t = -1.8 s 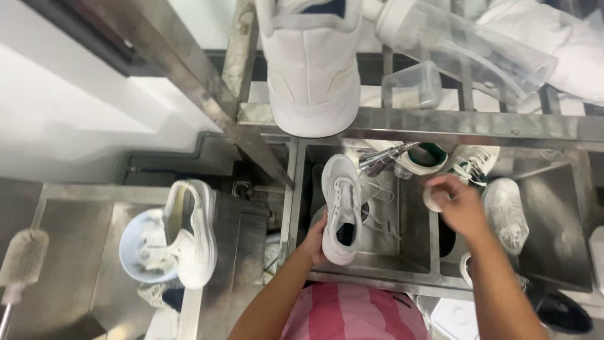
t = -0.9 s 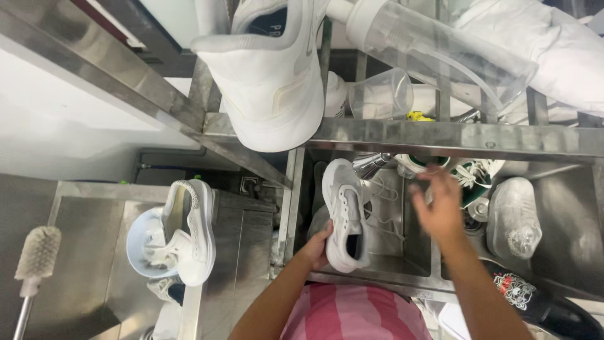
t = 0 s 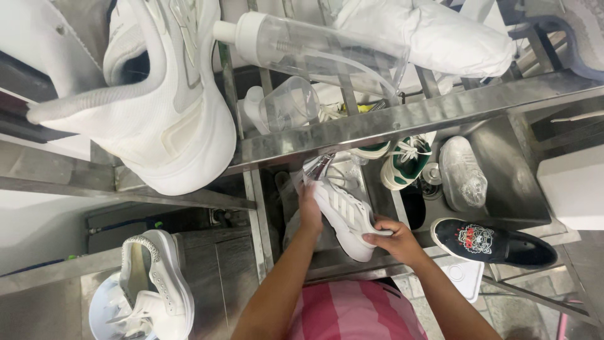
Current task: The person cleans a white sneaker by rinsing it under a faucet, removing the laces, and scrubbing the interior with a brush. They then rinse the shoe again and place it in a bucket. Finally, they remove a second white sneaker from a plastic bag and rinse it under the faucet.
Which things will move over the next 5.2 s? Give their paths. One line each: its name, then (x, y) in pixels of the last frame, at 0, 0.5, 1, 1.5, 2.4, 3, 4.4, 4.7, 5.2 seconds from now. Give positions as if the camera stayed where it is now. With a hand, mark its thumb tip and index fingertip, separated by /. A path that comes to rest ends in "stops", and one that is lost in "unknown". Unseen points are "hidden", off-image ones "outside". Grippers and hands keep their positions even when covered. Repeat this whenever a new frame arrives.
white sneaker with three side stripes: (345, 217) (343, 211) (345, 213) (358, 207) (342, 205) (348, 198) (365, 209) (364, 204) (358, 201)
left hand: (312, 182)/(314, 175) (299, 176)/(308, 170) (300, 176)/(307, 173) (316, 185)/(317, 180) (318, 178)/(314, 173) (295, 171)/(309, 170) (321, 184)/(325, 173) (324, 188)/(322, 176) (334, 194)/(310, 165)
right hand: (366, 239)/(374, 239) (372, 238)/(380, 227) (394, 239)/(377, 213) (384, 248)/(382, 203) (358, 228)/(364, 200) (376, 221)/(393, 193) (419, 207)/(388, 211) (396, 221)/(389, 216) (387, 210)/(376, 215)

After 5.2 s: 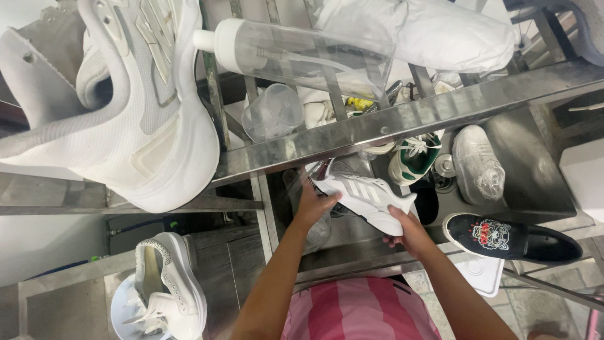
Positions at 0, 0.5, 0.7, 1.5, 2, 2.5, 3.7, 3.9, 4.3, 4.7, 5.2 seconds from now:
white sneaker with three side stripes: (362, 198) (354, 198) (359, 199) (351, 195) (311, 189) (296, 209) (331, 197) (358, 188) (358, 190) (326, 200) (301, 208)
left hand: (338, 193)/(313, 164) (323, 188)/(297, 165) (319, 182)/(304, 163) (307, 179)/(309, 173) (303, 190)/(279, 180) (254, 245)/(275, 226) (296, 208)/(295, 189) (318, 183)/(318, 177) (311, 184)/(316, 184) (292, 220)/(289, 202) (267, 244)/(256, 220)
right hand: (392, 207)/(382, 212) (377, 211)/(374, 206) (380, 211)/(375, 209) (377, 207)/(367, 210) (351, 184)/(342, 183) (327, 172)/(320, 166) (369, 176)/(366, 167) (394, 181)/(398, 163) (403, 187)/(400, 163) (361, 179)/(358, 162) (332, 168)/(333, 160)

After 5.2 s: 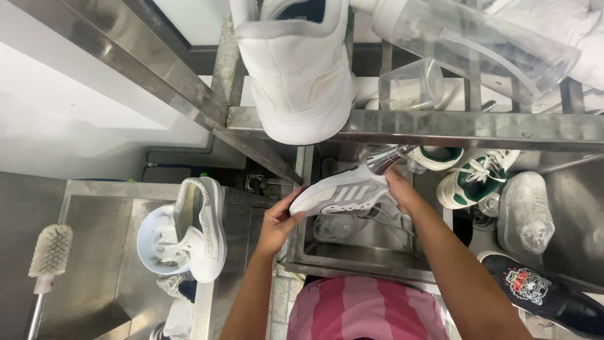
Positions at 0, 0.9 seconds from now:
white sneaker with three side stripes: (343, 194) (365, 216)
left hand: (304, 216)/(300, 189) (325, 212)/(324, 198)
right hand: (383, 166)/(382, 160) (405, 221)/(402, 202)

